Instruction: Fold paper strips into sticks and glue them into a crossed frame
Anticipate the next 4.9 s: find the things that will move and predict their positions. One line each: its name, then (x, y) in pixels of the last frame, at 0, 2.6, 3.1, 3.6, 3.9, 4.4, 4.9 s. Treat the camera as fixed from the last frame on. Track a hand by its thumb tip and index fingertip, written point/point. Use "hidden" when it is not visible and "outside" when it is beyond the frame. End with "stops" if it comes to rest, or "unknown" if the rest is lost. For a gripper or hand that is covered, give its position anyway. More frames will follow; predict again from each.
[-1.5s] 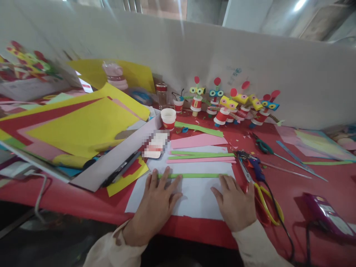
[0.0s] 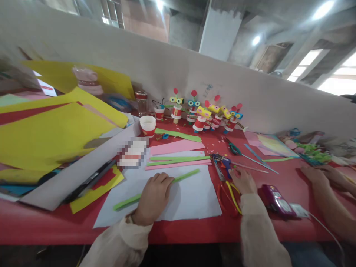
folded green paper strip: (159, 189) (156, 189) (156, 189) (157, 189) (158, 188) (154, 188) (172, 157)
blue hot glue gun: (226, 162) (216, 171) (200, 179) (210, 173) (220, 168) (227, 169) (227, 169)
left hand: (169, 184)/(175, 181) (167, 182)/(169, 184) (167, 184)/(169, 185) (167, 183)/(169, 185) (168, 183)/(169, 185) (165, 181)/(172, 181) (173, 155)/(173, 160)
right hand: (232, 171)/(234, 170) (214, 176)/(216, 172) (199, 187)/(200, 189) (210, 178)/(210, 178) (218, 173)/(218, 176) (220, 169)/(223, 169) (176, 154)/(178, 159)

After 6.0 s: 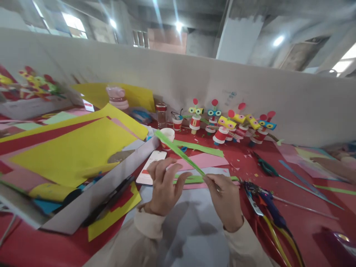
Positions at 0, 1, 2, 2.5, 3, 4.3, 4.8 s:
folded green paper strip: (182, 155) (198, 189) (243, 175) (239, 179) (230, 177) (225, 183) (211, 184)
left hand: (189, 172)/(188, 169) (203, 184)/(206, 195) (181, 174)/(186, 177) (193, 180)/(200, 184) (187, 181)/(193, 188) (192, 188)/(196, 195) (189, 189)/(197, 193)
right hand: (205, 179)/(201, 180) (200, 181)/(193, 181) (222, 172)/(220, 171) (198, 180)/(196, 175) (199, 183)/(200, 176) (202, 193)/(203, 184) unknown

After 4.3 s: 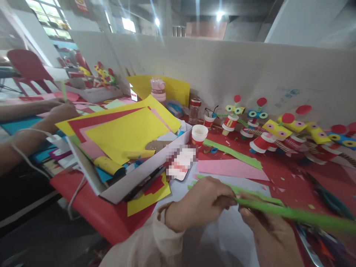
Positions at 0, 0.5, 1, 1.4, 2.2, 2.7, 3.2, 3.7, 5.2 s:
folded green paper strip: (284, 212) (260, 206) (270, 200) (260, 214) (206, 221) (206, 224) (205, 226) (205, 228) (206, 225)
blue hot glue gun: (330, 245) hidden hidden hidden (339, 254) (292, 265) outside (251, 263) (308, 257)
left hand: (232, 202)/(237, 212) (227, 201)/(237, 209) (224, 195)/(229, 203) (226, 211)/(226, 220) (202, 227)/(206, 214) (197, 224)/(203, 225) (196, 227)/(202, 228) (197, 227)/(202, 229) (200, 226)/(201, 223)

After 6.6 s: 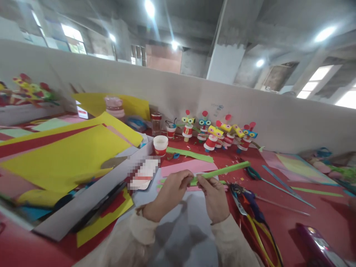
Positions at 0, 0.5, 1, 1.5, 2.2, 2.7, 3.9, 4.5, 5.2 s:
folded green paper strip: (205, 176) (192, 174) (205, 176) (195, 178) (194, 183) stops
wide pink paper strip: (189, 168) (189, 168) (189, 168) (189, 168) (189, 168) (190, 167) (184, 224) (188, 223) (188, 224)
left hand: (190, 178)/(191, 186) (174, 173)/(174, 180) (187, 181)/(188, 189) (181, 182)/(180, 188) (188, 186)/(187, 185) (174, 169)/(175, 176) (155, 237)/(161, 234) (161, 228)/(160, 231) (163, 226)/(155, 231)
right hand: (200, 176)/(200, 180) (238, 168)/(240, 169) (193, 181)/(194, 188) (221, 170)/(223, 173) (243, 177)/(234, 183) (178, 204)/(180, 210) (177, 234)/(174, 237) (211, 232)/(214, 235) (213, 230)/(220, 239)

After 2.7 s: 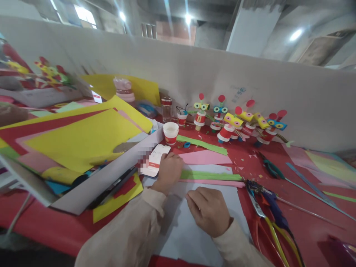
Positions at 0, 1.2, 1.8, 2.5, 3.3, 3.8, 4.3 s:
wide pink paper strip: (201, 158) (194, 217) (197, 216) (197, 216) (195, 217) (197, 217) (192, 218)
left hand: (184, 160)/(185, 166) (164, 227)/(170, 224) (170, 218)/(168, 221) (172, 216)/(164, 220) (156, 212)/(153, 212) (149, 211)/(163, 214) (171, 261)/(178, 224)
right hand: (188, 198)/(190, 204) (186, 227)/(183, 229) (223, 231)/(225, 234) (224, 228)/(231, 238) (232, 233)/(236, 236) (239, 238)/(223, 228) (185, 259)/(183, 227)

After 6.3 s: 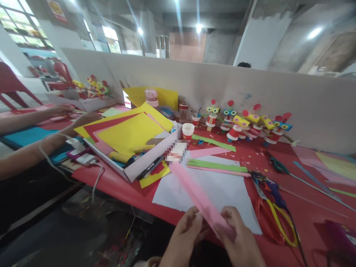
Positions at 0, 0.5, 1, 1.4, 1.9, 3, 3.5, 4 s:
wide pink paper strip: (200, 198) (209, 193) (200, 192) (200, 192) (197, 190) (198, 190) (198, 190) (195, 189)
left hand: (204, 216)/(205, 212) (201, 187)/(198, 191) (210, 204)/(214, 201) (210, 198)/(213, 198) (212, 193)/(211, 195) (203, 191)/(203, 193) (180, 186)/(176, 190) (159, 181)/(161, 180)
right hand: (216, 224)/(217, 221) (234, 199)/(221, 190) (229, 204)/(224, 200) (232, 201)/(228, 199) (232, 197)/(230, 200) (211, 212)/(209, 192) stops

